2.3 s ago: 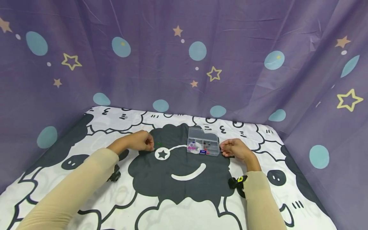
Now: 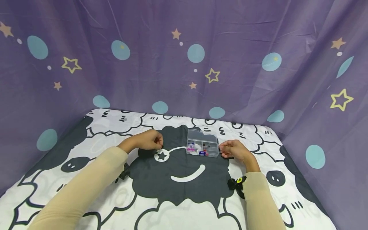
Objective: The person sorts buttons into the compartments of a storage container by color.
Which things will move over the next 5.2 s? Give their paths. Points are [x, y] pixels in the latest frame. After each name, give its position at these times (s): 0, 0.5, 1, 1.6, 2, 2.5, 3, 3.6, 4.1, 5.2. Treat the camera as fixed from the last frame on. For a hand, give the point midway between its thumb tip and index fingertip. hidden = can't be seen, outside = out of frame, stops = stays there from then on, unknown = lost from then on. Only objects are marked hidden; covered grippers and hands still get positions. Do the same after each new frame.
small black button: [162, 147] [170, 144] [183, 141] [196, 141] [202, 142] [205, 142] [206, 146] hidden hidden hidden
left hand: [156, 147] [164, 145] [176, 142] [190, 142] [196, 142] [199, 142] [196, 141] [180, 138] [164, 140] [153, 146]

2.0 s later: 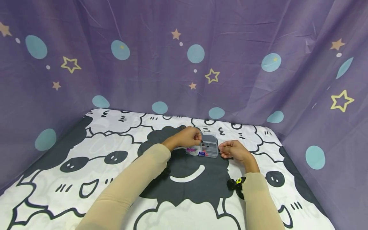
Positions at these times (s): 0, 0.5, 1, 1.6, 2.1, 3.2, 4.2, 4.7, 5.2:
small blue button: hidden hidden hidden hidden hidden [158, 146] [160, 143] [168, 141] [177, 140]
left hand: [195, 142] [199, 143] [196, 142] [180, 138] [164, 140] [152, 146] [155, 144] [163, 141] [172, 140]

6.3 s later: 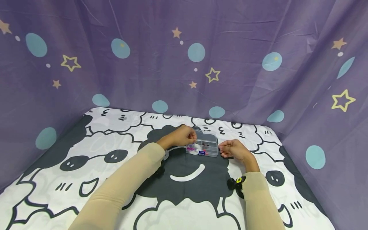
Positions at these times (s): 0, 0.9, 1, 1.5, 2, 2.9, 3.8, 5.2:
small blue button: hidden hidden hidden hidden [161, 145] [163, 140] [178, 138] [194, 141]
left hand: [191, 141] [169, 142] [165, 143] [155, 145] [155, 145] [157, 140] [173, 138] [190, 140]

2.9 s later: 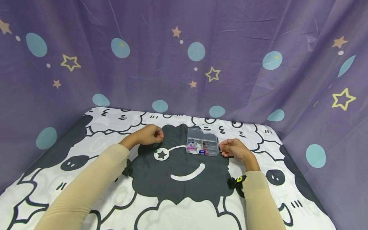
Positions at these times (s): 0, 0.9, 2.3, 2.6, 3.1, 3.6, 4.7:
small blue button: [163, 139] [179, 137] [194, 140] [193, 142] [193, 142] [193, 142] hidden
left hand: [157, 140] [173, 138] [190, 140] [183, 141] [166, 142] [152, 149] [149, 152]

